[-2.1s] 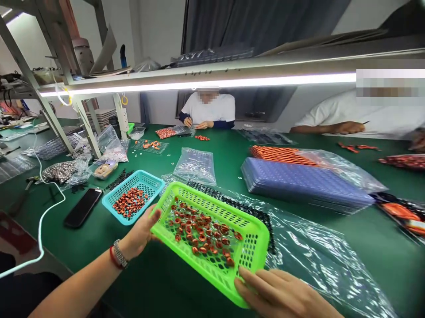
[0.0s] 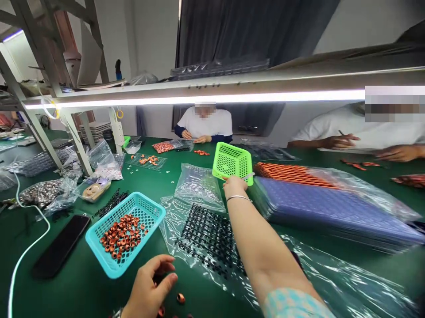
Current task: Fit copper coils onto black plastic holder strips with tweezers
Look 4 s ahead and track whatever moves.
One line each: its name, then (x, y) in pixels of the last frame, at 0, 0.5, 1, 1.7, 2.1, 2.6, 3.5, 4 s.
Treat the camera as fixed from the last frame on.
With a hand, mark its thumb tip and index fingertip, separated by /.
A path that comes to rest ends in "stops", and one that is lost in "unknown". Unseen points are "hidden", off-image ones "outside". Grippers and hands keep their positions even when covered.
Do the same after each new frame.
green plastic basket: (240, 206) (246, 174) stops
metal tweezers: (274, 263) (264, 214) outside outside outside outside hidden hidden
left hand: (176, 277)/(175, 263) (173, 277)/(176, 272) outside outside outside outside outside outside

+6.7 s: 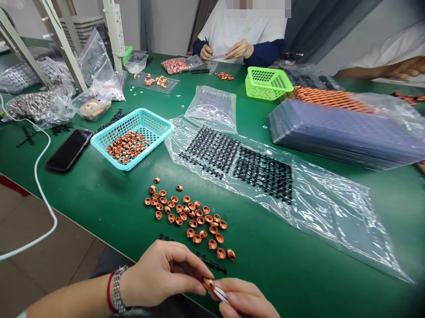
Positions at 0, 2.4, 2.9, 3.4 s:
small copper coil: (208, 284) (200, 277) (192, 253) hidden
left hand: (215, 303)/(214, 284) (201, 289)/(211, 278) (190, 252)/(197, 244) (191, 218)/(190, 220)

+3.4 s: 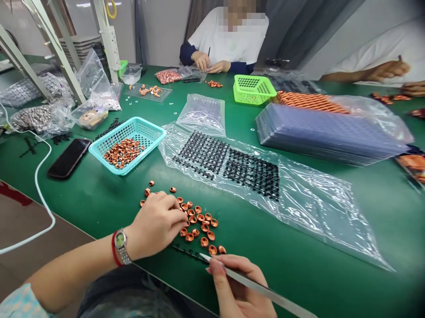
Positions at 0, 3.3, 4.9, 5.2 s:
small copper coil: hidden (194, 272) (161, 201) hidden
left hand: (183, 218)/(183, 220) (211, 301)/(197, 275) (166, 205)/(160, 203) (151, 188)/(153, 182)

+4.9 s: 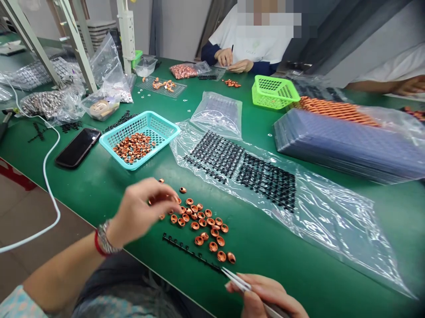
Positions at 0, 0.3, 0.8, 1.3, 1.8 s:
metal tweezers: hidden hidden (254, 287) (251, 287) (261, 297)
left hand: (180, 204)/(173, 201) (162, 184)/(165, 178) (175, 224)/(179, 231) (182, 254)/(189, 258) (188, 255)/(195, 258)

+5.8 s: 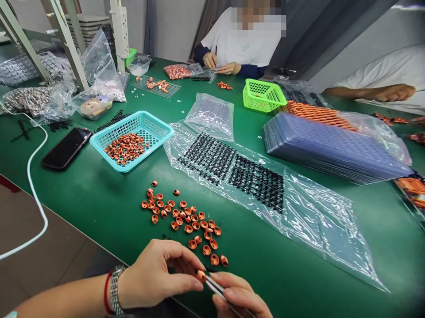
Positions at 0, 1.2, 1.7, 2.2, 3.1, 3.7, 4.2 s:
metal tweezers: hidden hidden hidden (252, 301) (253, 289) (250, 294) (241, 286)
small copper coil: hidden hidden (192, 243) (192, 243) (193, 244) (177, 260) (185, 257)
left hand: (208, 291)/(206, 276) (208, 298)/(210, 285) (207, 301)/(206, 284) (194, 282)/(206, 275) (192, 242)/(189, 245) (174, 259)/(177, 265) (184, 258)/(191, 257)

